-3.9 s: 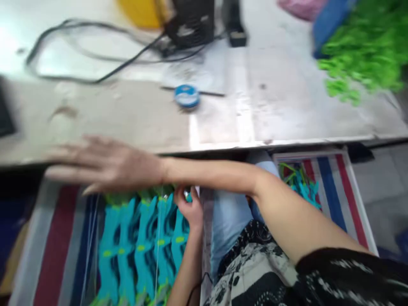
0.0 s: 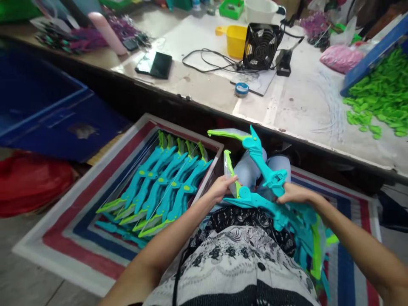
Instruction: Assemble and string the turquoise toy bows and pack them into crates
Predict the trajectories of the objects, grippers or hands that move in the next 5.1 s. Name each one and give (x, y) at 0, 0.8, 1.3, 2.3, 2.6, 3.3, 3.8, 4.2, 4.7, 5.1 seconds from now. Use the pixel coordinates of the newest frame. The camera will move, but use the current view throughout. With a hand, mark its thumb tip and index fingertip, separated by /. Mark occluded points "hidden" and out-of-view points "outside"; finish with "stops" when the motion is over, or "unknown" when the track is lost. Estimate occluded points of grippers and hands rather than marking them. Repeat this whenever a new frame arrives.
turquoise toy bow with green tips: (277, 180) (270, 174) (272, 169) (276, 166) (280, 167) (280, 168) (283, 165) (281, 166) stops
turquoise toy bow with green tips: (280, 216) (270, 210) (269, 208) (269, 208) (269, 208) (269, 208) (269, 208) (269, 208) (271, 206) (268, 209)
small green plastic cap: hidden hidden hidden (334, 143) (277, 170) (274, 173) (275, 172) (274, 173) (281, 170) (281, 170)
small green plastic cap: hidden hidden hidden hidden hidden hidden hidden (346, 115) (354, 147) (277, 209)
left hand: (241, 175)/(239, 180) (224, 178)/(222, 181) (219, 169)/(213, 161) (274, 174)/(272, 157) (276, 163)/(275, 163) (281, 167)/(276, 161) (285, 166)/(277, 164) (286, 165)/(278, 160) (275, 182)/(271, 183) (275, 199)/(268, 202)
right hand: (280, 202)/(276, 197) (282, 177)/(282, 165) (290, 161)/(288, 153) (335, 142)/(333, 143) (281, 168)/(277, 165) (276, 170)/(283, 166) (295, 162)/(292, 161) (349, 116)/(345, 121) (353, 147)/(350, 146) (278, 209)/(273, 204)

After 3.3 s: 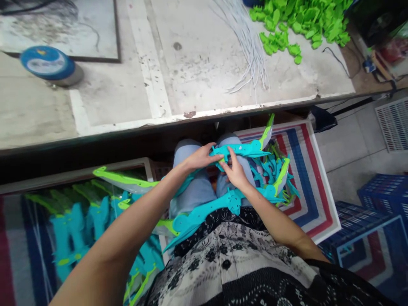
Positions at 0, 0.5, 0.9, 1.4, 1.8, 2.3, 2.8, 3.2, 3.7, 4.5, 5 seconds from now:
turquoise toy bow with green tips: (222, 156) (222, 155) (222, 154) (221, 158) (221, 158) (221, 158) (221, 158) (221, 158) (220, 162) (214, 165) (219, 161)
turquoise toy bow with green tips: (233, 200) (233, 200) (233, 200) (233, 199) (233, 199) (232, 199) (233, 197) (233, 200) (227, 206) (230, 197) (230, 197)
small green plastic cap: hidden hidden (265, 40) (282, 93) (238, 203) (234, 208) (234, 204) (235, 204) hidden hidden hidden
small green plastic cap: hidden hidden hidden hidden hidden hidden hidden hidden hidden (276, 49) (280, 58)
left hand: (222, 155)/(218, 145) (224, 154)/(219, 150) (225, 152)/(219, 143) (221, 185)/(220, 182) (231, 197)/(229, 197) (238, 205)/(229, 200) (237, 197)/(228, 197) (225, 208)/(225, 191) (220, 214)/(217, 212) (219, 189)/(215, 186) (225, 165)/(220, 153)
right hand: (219, 162)/(226, 147) (233, 144)/(231, 140) (268, 41)/(267, 50) (282, 94)/(278, 93) (239, 201)/(232, 200) (234, 203)/(230, 198) (232, 206)/(238, 184) (242, 177)/(237, 168) (234, 164)/(234, 162) (277, 57)/(274, 56) (280, 64)/(276, 71)

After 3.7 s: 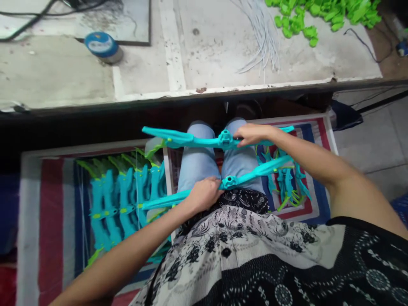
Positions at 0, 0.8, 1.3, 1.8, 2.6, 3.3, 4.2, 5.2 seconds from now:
turquoise toy bow with green tips: (228, 183) (231, 173) stops
small green plastic cap: hidden (290, 32) (292, 38) (229, 140) (229, 140) hidden (227, 140) (228, 138)
small green plastic cap: hidden hidden hidden hidden hidden hidden (292, 54) (231, 176)
left hand: (221, 188)/(219, 188) (222, 164)/(219, 163) (229, 143)/(227, 134) (228, 126)/(227, 134) (229, 125)/(226, 134) (233, 131)/(227, 134) (229, 127)/(225, 125) (236, 168)/(227, 173)
right hand: (238, 145)/(239, 143) (289, 39)/(286, 40) (291, 44)/(287, 52) (231, 138)/(231, 141) (227, 137)/(232, 140) (228, 134)/(227, 133) (288, 54)/(286, 49) (233, 172)/(233, 174)

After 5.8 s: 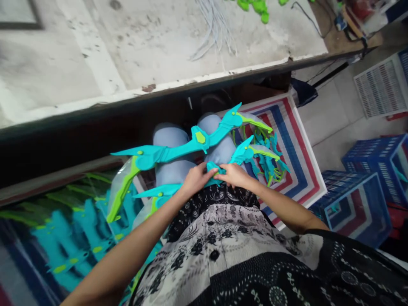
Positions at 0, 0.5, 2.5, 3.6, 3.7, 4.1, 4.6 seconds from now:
turquoise toy bow with green tips: (200, 140) (197, 145) (191, 148) (176, 144) (177, 145) (177, 145) (182, 145)
turquoise toy bow with green tips: (214, 173) (212, 176) (196, 179) stops
small green plastic cap: (201, 137) (196, 138) (193, 148) (175, 141) (175, 142) (176, 142) (182, 143)
small green plastic cap: (213, 174) (213, 173) (197, 177) stops
white bowstring: hidden hidden hidden (234, 81) (234, 82) (230, 87) (223, 135)
left hand: (216, 169)/(209, 168) (201, 180)/(207, 188) (198, 150)/(190, 132) (252, 126)/(255, 125) (253, 126)/(256, 125) (261, 127)/(260, 128) (199, 130)/(190, 141)
right hand: (212, 176)/(217, 173) (199, 155)/(184, 143) unknown

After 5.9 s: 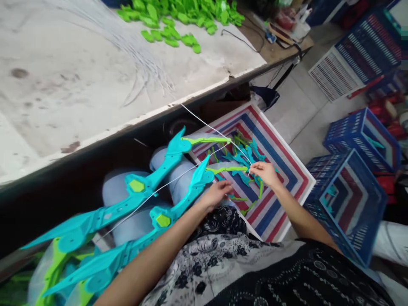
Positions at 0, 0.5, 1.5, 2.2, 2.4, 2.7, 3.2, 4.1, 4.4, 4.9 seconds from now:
turquoise toy bow with green tips: (163, 223) (162, 222) (164, 220) (169, 222) (124, 262) (140, 248) (134, 268) (116, 270) (124, 262) (131, 272)
small green plastic cap: (163, 221) (163, 221) (164, 219) (168, 220) (123, 260) (139, 243) hidden hidden hidden hidden
white bowstring: (204, 123) (204, 120) (196, 114) (160, 264) (153, 269) (151, 298) outside (102, 291) (104, 288) (124, 286)
left hand: (235, 187)/(234, 185) (243, 177)/(243, 176) (250, 172)/(247, 175) outside outside outside outside outside outside outside
right hand: (249, 168)/(250, 169) (249, 171)/(246, 173) (243, 171)/(242, 166) (245, 171)/(243, 161) (193, 200)/(184, 197) (148, 254)/(126, 257) (164, 239)/(149, 231) (154, 231)/(141, 225) (156, 230)/(144, 222) (160, 237)/(146, 228)

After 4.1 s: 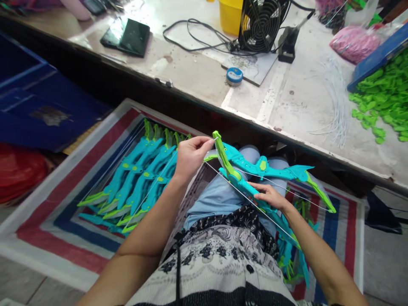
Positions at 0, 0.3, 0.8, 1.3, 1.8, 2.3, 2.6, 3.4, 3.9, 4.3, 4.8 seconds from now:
turquoise toy bow with green tips: (261, 199) (262, 199) (260, 207) (250, 224) (229, 230) (211, 223) (207, 227) (235, 222) (241, 226) (247, 231) (249, 230)
small green plastic cap: hidden hidden hidden (252, 222) (233, 227) hidden hidden hidden hidden (250, 230) (252, 227)
white bowstring: (245, 197) (246, 197) (247, 207) (228, 218) (220, 198) (226, 211) (227, 216) (230, 212) (218, 223) (214, 224) (213, 225)
left hand: (214, 140)/(215, 143) (216, 139)/(215, 142) (218, 146)/(211, 135) (199, 159)/(197, 153) (203, 160)/(209, 160) (186, 147)/(188, 150) (199, 149)/(202, 155) (200, 161)/(199, 159) (185, 187)/(189, 187) (183, 197)/(185, 196) (182, 195)/(186, 192)
right hand: (252, 196)/(243, 183) (251, 197)/(243, 183) (247, 202)/(241, 187) (201, 155)/(199, 155) (240, 112)/(239, 117) (198, 152)/(199, 155) (201, 151)/(199, 153) (198, 156)/(193, 158) (188, 181)/(183, 184) (186, 192)/(184, 195) (182, 195)/(180, 195)

